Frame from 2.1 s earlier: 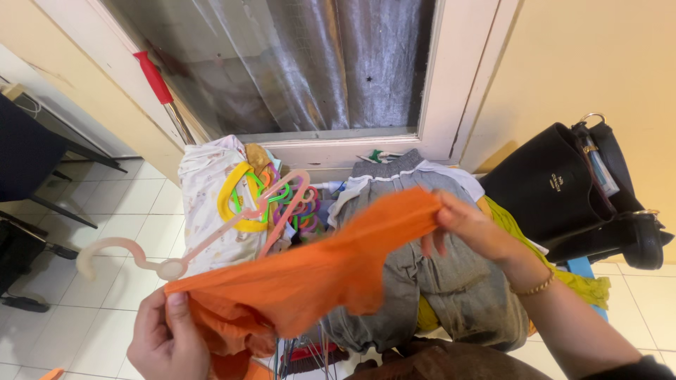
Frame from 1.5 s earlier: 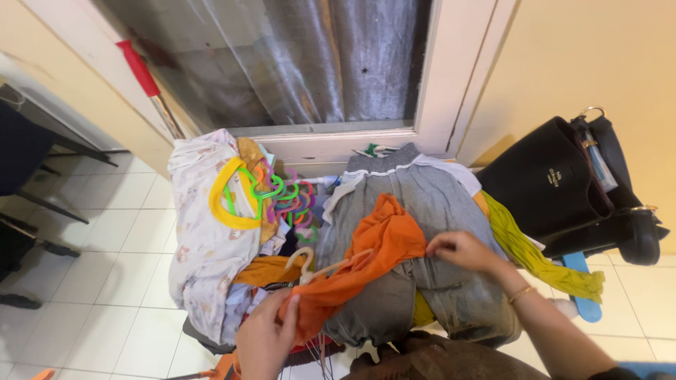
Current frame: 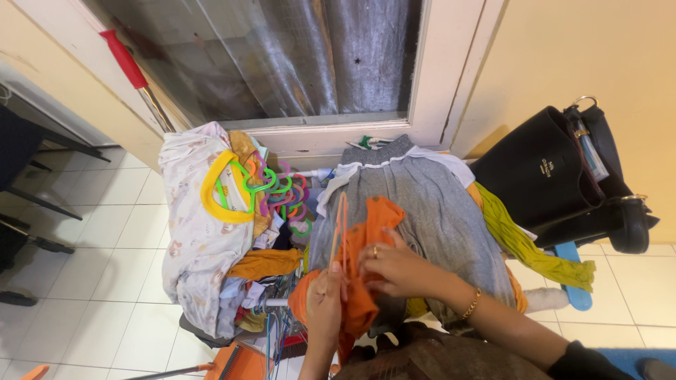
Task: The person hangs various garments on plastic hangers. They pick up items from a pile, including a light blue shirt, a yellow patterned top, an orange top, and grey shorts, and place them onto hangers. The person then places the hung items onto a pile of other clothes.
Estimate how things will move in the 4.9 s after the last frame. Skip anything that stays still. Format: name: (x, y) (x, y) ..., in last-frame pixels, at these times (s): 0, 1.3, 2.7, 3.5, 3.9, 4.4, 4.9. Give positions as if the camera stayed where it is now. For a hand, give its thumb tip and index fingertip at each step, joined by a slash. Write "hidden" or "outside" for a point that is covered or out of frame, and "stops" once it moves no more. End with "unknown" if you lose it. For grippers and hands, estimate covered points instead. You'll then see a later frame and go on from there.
orange top: (357, 269) (363, 275) (361, 263) (372, 274) (375, 275) (373, 269) (374, 282)
pale pink plastic hanger: (339, 243) (339, 226) (333, 214) (344, 213) (337, 210) (299, 265) (275, 287)
left hand: (335, 266)/(342, 292) (337, 252)/(317, 261) (362, 263)/(346, 239) (344, 245)/(356, 241) (358, 268)/(365, 248) (346, 257)/(344, 256) (325, 288)/(331, 280)
right hand: (370, 285)/(366, 271) (371, 245)/(382, 234) (374, 249)/(374, 232) (389, 267)/(360, 236) (402, 236)/(365, 238) (400, 232)/(396, 230) (400, 231)/(391, 224)

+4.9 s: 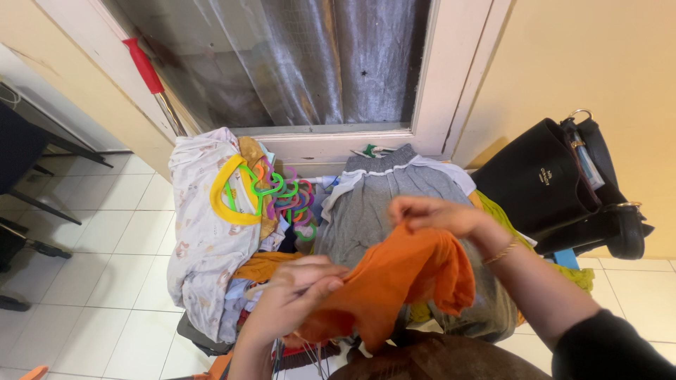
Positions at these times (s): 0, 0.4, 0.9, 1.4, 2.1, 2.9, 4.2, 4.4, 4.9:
orange top: (386, 280) (342, 258) (291, 242) (319, 262) (296, 304) (120, 310) (216, 210) stops
pale pink plastic hanger: (290, 280) (208, 288) (201, 278) (214, 295) (134, 365) (93, 231) hidden hidden hidden
pale pink plastic hanger: hidden hidden hidden hidden hidden hidden (316, 342) (311, 358) (348, 210)
left hand: (339, 283)/(344, 276) (274, 255)/(281, 246) (258, 241)/(259, 234) (277, 256)/(285, 250) (208, 320)/(217, 308) outside (317, 343)/(316, 350) (304, 370)/outside (372, 250)/(371, 244)
right hand: (411, 233)/(401, 226) (417, 212)/(412, 207) (389, 213)/(382, 208) (361, 239)/(359, 227) (402, 172)/(399, 145) (115, 299)/(125, 292) (353, 280)/(348, 273) (337, 302)/(332, 295) (365, 241)/(354, 232)

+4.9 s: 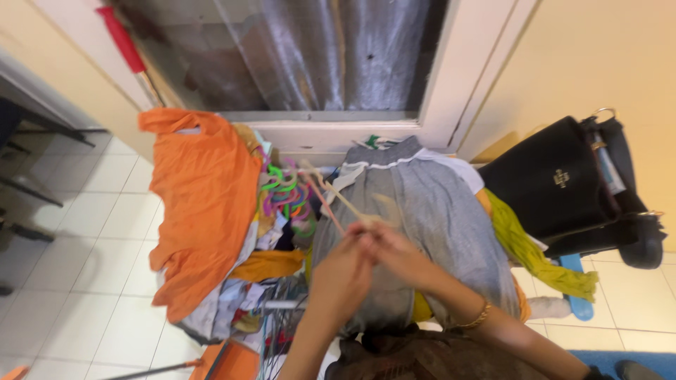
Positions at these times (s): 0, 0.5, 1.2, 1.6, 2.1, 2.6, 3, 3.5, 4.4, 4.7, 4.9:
pale pink plastic hanger: (346, 209) (487, 179) (525, 145) (436, 130) (413, 200) (436, 226) (470, 202) (574, 199) (436, 217) (437, 249) (447, 261)
grey shorts with white trim: (417, 216) (417, 216) (420, 227) (422, 256) (407, 279) (418, 296) (400, 291) (420, 294) (400, 280) (420, 302) (428, 313)
left hand: (372, 254)/(371, 246) (374, 179)/(377, 153) (394, 180)/(395, 178) (408, 229)/(435, 232) (401, 265)/(433, 273) (366, 280)/(361, 282) (380, 268)/(374, 265) (406, 267)/(386, 249) (370, 266)/(364, 227) (357, 276)/(349, 270) (369, 296)/(377, 297)
right hand: (365, 243)/(352, 232) (501, 181)/(491, 189) (557, 147)/(538, 156) (483, 133)/(466, 148) (455, 201)/(433, 217) (475, 232)/(462, 253) (512, 238)/(478, 243) (600, 273)/(557, 267) (461, 255)/(454, 267) (478, 269)/(466, 274) (488, 269)/(464, 282)

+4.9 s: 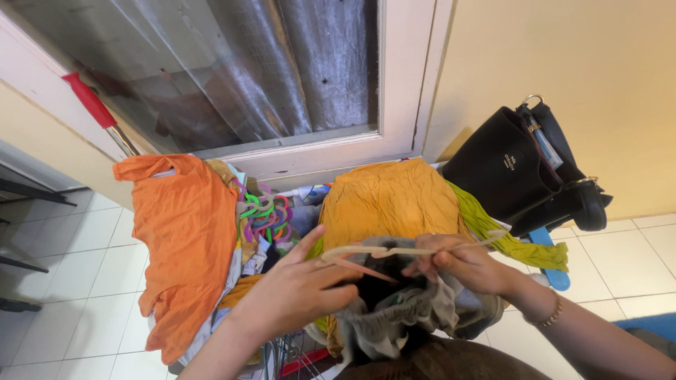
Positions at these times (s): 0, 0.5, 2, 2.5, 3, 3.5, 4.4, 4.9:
pale pink plastic hanger: (407, 253) (398, 265) (235, 265) (213, 296) (239, 294) outside (243, 289) (307, 261)
grey shorts with white trim: (401, 306) (391, 307) (329, 310) (268, 348) (265, 367) outside (270, 343) (259, 357)
left hand: (335, 294)/(342, 294) (302, 322)/(287, 301) (262, 316)/(236, 297) (163, 370)/(131, 353) outside/(173, 370) outside (220, 366)/(229, 359) outside/(216, 365)
right hand: (441, 254)/(427, 271) (432, 253)/(440, 266) (250, 306)/(271, 283) (311, 250)/(322, 251) (292, 336)/(251, 282) outside (243, 299)/(212, 271) (320, 245)/(317, 249)

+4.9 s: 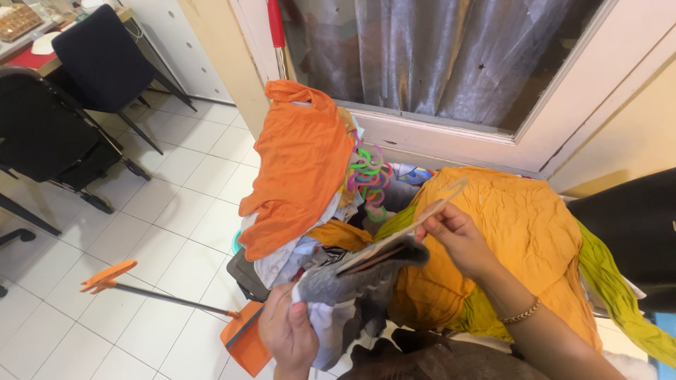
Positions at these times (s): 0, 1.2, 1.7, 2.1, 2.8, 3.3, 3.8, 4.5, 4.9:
pale pink plastic hanger: (401, 232) (515, 210) (492, 193) stops
grey shorts with white trim: (349, 296) (345, 323) outside outside outside outside outside outside (213, 377)
grey plastic hanger: hidden hidden hidden hidden (331, 314) (330, 315) (328, 357) (292, 246) (279, 244)
left hand: (300, 299)/(307, 284) (270, 330)/(298, 311) (276, 315)/(289, 315) (240, 379)/outside outside outside outside (165, 375)/outside (165, 353)/(158, 349)
right hand: (428, 222)/(422, 224) (542, 187)/(537, 187) (420, 241)/(415, 236) (341, 327)/(336, 313) (323, 283)/(327, 284) (329, 287)/(332, 294) (337, 324)/(341, 327) (319, 237)/(305, 235) (317, 225)/(302, 228)

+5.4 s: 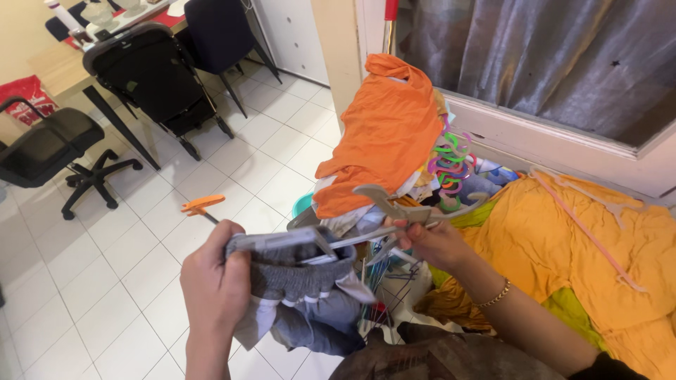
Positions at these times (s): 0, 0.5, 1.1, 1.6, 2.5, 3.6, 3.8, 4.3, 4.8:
grey shorts with white trim: (301, 290) (319, 303) (329, 305) (336, 310) (318, 306) (335, 317) (311, 320) (301, 308) (308, 302)
grey plastic hanger: (364, 227) (368, 258) (362, 262) (363, 280) (324, 252) (331, 276) (330, 276) (345, 256) (332, 214)
left hand: (239, 250)/(244, 247) (280, 273)/(277, 251) (281, 273)/(274, 264) (316, 283)/(314, 273) (293, 287)/(287, 266) (305, 303)/(287, 285) (284, 276)/(273, 275) (302, 277)/(274, 255) (285, 257)/(289, 227)
right hand: (415, 228)/(398, 222) (396, 261)/(386, 257) (399, 270)/(388, 264) (370, 293)/(355, 283) (371, 294)/(364, 270) (375, 285)/(386, 275) (361, 297)/(377, 293) (378, 266)/(379, 279) (370, 277)/(358, 257)

